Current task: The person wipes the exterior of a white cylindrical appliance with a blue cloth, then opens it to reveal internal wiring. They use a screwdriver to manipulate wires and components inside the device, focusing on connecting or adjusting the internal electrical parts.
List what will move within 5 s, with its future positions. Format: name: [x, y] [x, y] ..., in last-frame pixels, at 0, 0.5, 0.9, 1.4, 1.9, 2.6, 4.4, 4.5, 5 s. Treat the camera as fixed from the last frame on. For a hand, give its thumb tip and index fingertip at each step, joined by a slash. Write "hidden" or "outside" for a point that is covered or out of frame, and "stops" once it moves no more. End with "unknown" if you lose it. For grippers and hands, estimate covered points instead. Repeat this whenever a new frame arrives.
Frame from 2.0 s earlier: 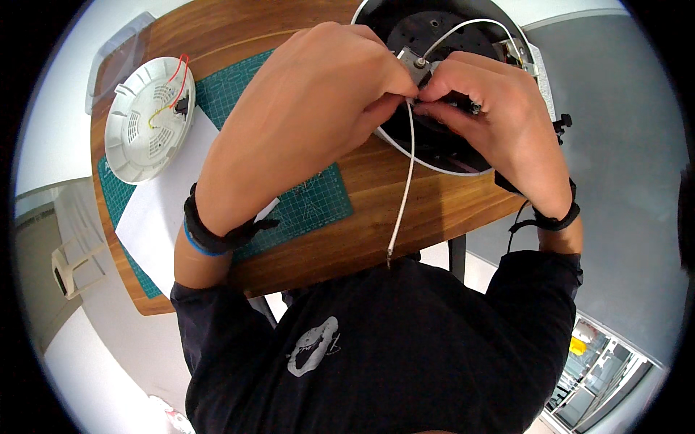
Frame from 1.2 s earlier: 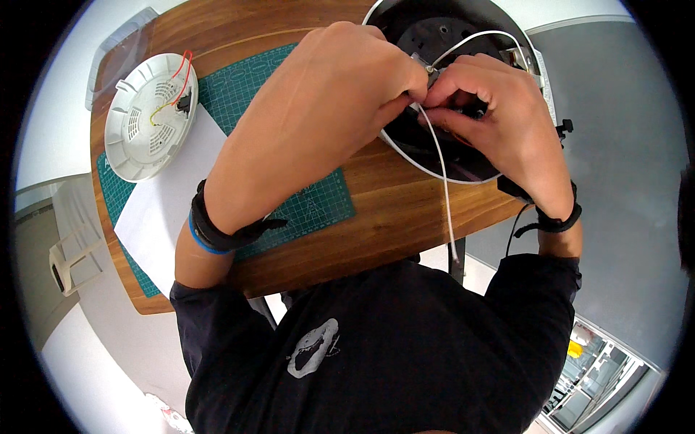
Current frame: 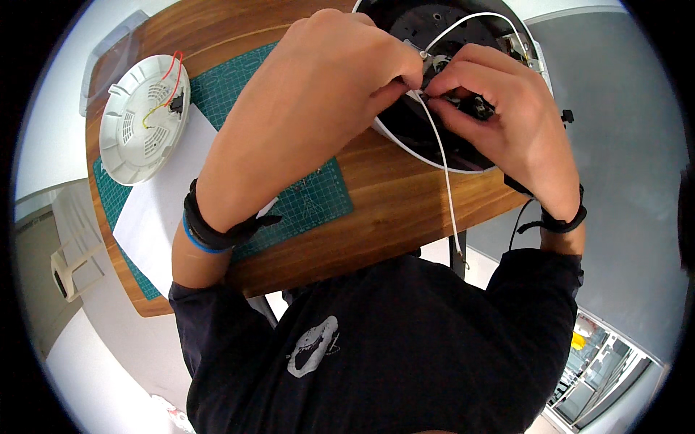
square metal plate component: [419, 54] [421, 57] [414, 63] [415, 59] [417, 54] [416, 59] [430, 70] [426, 77] [402, 80]
white wire with ring terminal: [446, 174] [451, 177] [438, 181] [446, 177] [455, 175] [448, 177] [438, 172] [434, 178] [414, 188]
left hand: [400, 85]/[416, 74] [401, 87]/[418, 77] [384, 84]/[403, 75] [389, 84]/[406, 76] [400, 83]/[418, 72] [389, 85]/[406, 77] [395, 101]/[421, 94] [387, 112]/[417, 103] [371, 124]/[403, 111]
right hand: [445, 101]/[443, 85] [447, 98]/[447, 83] [443, 99]/[447, 83] [447, 115]/[437, 92] [439, 103]/[435, 84] [457, 109]/[451, 91] [490, 107]/[485, 80] [487, 102]/[481, 74] [451, 91]/[441, 60]

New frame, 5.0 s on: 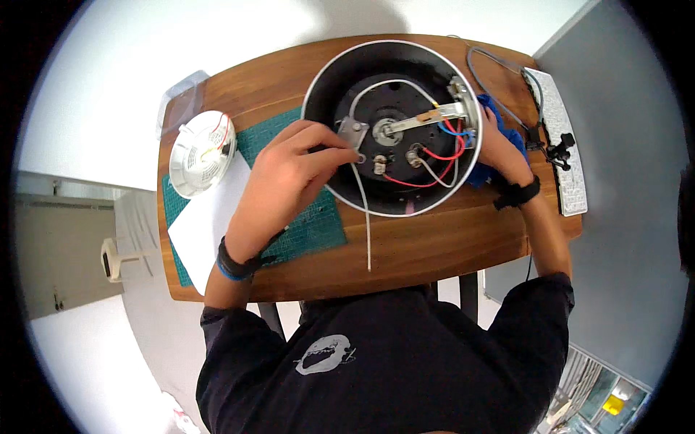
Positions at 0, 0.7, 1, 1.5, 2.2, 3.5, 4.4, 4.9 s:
stars-and-stripes screwdriver: hidden [476, 58] [588, 53] [427, 159] [413, 154] [423, 149] [420, 150] [462, 147]
square metal plate component: [352, 133] [354, 134] [357, 135] [357, 132] [358, 130] [362, 129] stops
white wire with ring terminal: [367, 215] [365, 216] [353, 218] [348, 215] [351, 215] [360, 214] [368, 213] [369, 210]
left hand: [333, 167]/[352, 156] [331, 163]/[351, 155] [338, 159]/[355, 152] [346, 155]/[354, 149] [345, 155]/[353, 148] [347, 153]/[357, 146] [357, 165]/[357, 153] [362, 155]/[360, 146]
right hand: [453, 137]/[442, 109] [492, 68]/[495, 51] [612, 101]/[622, 70] [445, 181]/[472, 99] [429, 167]/[454, 76] [444, 155]/[474, 63] [444, 162]/[460, 75] [488, 152]/[534, 81]

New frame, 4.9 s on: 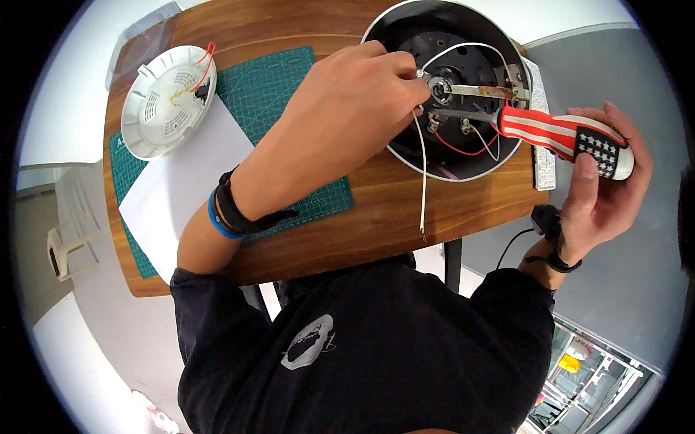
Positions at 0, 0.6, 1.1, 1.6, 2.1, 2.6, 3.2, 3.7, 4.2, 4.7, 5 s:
stars-and-stripes screwdriver: [543, 129] [527, 127] [519, 138] [521, 129] [521, 117] [524, 111] [526, 117] [530, 123] [558, 135] [570, 159] [570, 178]
square metal plate component: [421, 78] [398, 81] stops
white wire with ring terminal: [425, 171] [397, 171] stops
small metal screw: hidden hidden hidden hidden hidden hidden hidden [300, 135] [340, 145] hidden hidden
left hand: [407, 110]/[408, 99] [409, 125]/[419, 112] [437, 137]/[452, 106] [266, 34]/outside [279, 140]/[280, 134] [303, 173]/[308, 160] [302, 171]/[302, 167] [282, 141]/[290, 130] [313, 156]/[325, 137] [348, 236]/[358, 239] [358, 243]/[363, 249]
right hand: [571, 142]/[611, 107] [546, 139]/[583, 115] [527, 160]/[566, 133] [538, 154]/[569, 123] [558, 117]/[584, 98] [562, 87]/[589, 89] [567, 139]/[593, 115] [567, 145]/[592, 119] [596, 180]/[621, 152] [582, 221]/[609, 253] [522, 232]/[531, 277]

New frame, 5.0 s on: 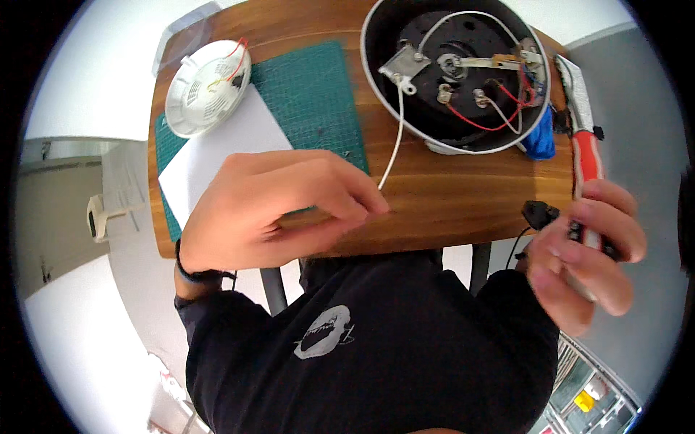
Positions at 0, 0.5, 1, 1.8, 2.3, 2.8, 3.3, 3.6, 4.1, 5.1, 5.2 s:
stars-and-stripes screwdriver: [587, 168] [576, 162] [553, 143] [547, 120] [531, 105] [532, 133] [534, 96] hidden hidden [524, 193] hidden
white wire with ring terminal: [399, 139] [444, 144] [437, 137] [443, 119] [449, 101] [457, 102] [466, 88] [468, 85] [444, 95] [425, 118] [422, 117]
small metal screw: hidden hidden hidden hidden hidden [477, 146] [472, 160] [469, 109] [465, 131] hidden hidden
left hand: [346, 220]/[343, 223] [424, 227]/[425, 227] [440, 231]/[445, 205] [454, 208]/[459, 169] [454, 183]/[457, 140] [463, 160]/[461, 119] [443, 167]/[449, 122] [433, 131]/[440, 92] [415, 143]/[414, 107] [433, 206]/[416, 163] [431, 206]/[415, 165]
right hand: [531, 231]/[531, 285] [462, 223]/[464, 245] [455, 215]/[464, 216] [466, 205]/[472, 203] [462, 192]/[476, 159] [459, 170]/[485, 137] [467, 165]/[489, 137] [483, 137]/[530, 102] [465, 144]/[493, 108] [449, 190]/[457, 184] [448, 190]/[455, 185]

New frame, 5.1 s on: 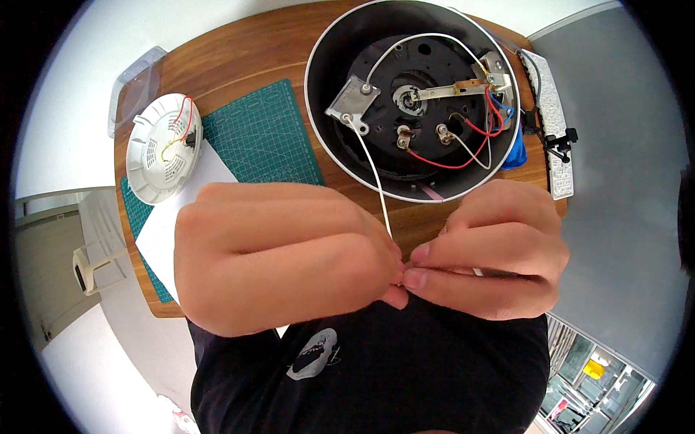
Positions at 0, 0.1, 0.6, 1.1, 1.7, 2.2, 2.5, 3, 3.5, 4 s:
stars-and-stripes screwdriver: [480, 271] hidden hidden hidden [491, 201] hidden hidden hidden [499, 236] [484, 237]
white wire with ring terminal: [379, 187] [375, 185] [358, 171] [346, 156] [354, 167] [363, 162] [358, 153] [341, 144] hidden hidden
left hand: [388, 302]/[365, 279] [387, 300]/[365, 277] [386, 289]/[387, 264] [372, 267]/[387, 255] [381, 287]/[386, 266] [386, 294]/[402, 277] [384, 263]/[393, 249] [380, 249]/[397, 234] [403, 236]/[417, 215] [398, 250]/[402, 233]
right hand: [406, 269]/[410, 279] [406, 269]/[408, 279] [411, 266]/[413, 276] [414, 262]/[411, 267] [420, 267]/[417, 270] [422, 264]/[429, 268] [419, 260]/[434, 251] [423, 231]/[437, 233] [454, 201]/[453, 196] [436, 200]/[432, 200]

